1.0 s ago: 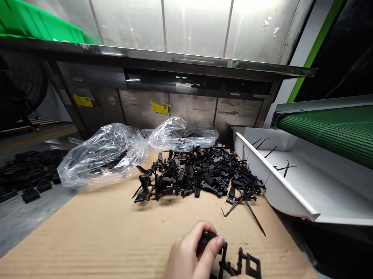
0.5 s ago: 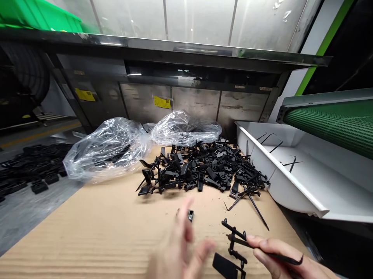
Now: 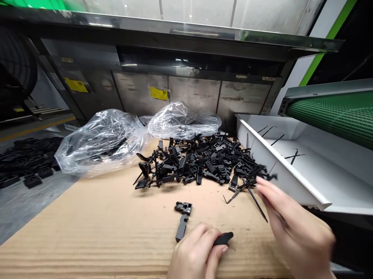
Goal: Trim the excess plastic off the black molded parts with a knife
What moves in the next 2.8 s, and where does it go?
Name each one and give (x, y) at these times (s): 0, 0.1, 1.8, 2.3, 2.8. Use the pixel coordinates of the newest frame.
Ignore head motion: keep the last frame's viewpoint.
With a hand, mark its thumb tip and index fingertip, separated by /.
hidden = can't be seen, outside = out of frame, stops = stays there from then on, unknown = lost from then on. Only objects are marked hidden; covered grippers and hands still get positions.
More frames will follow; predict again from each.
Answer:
black molded part with square hole: (222, 239) (223, 241) (225, 244) (216, 245) (222, 246)
small metal trimming knife: hidden (259, 204) (240, 236) (258, 253) (238, 247)
left hand: (222, 244)/(225, 243) (222, 245)/(223, 244) (220, 250)/(225, 252) (216, 244)/(220, 238) (213, 234)/(218, 252)
right hand: (270, 212)/(257, 192) (271, 206)/(252, 187) (249, 242)/(239, 238) (254, 257)/(243, 232) (262, 256)/(241, 243)

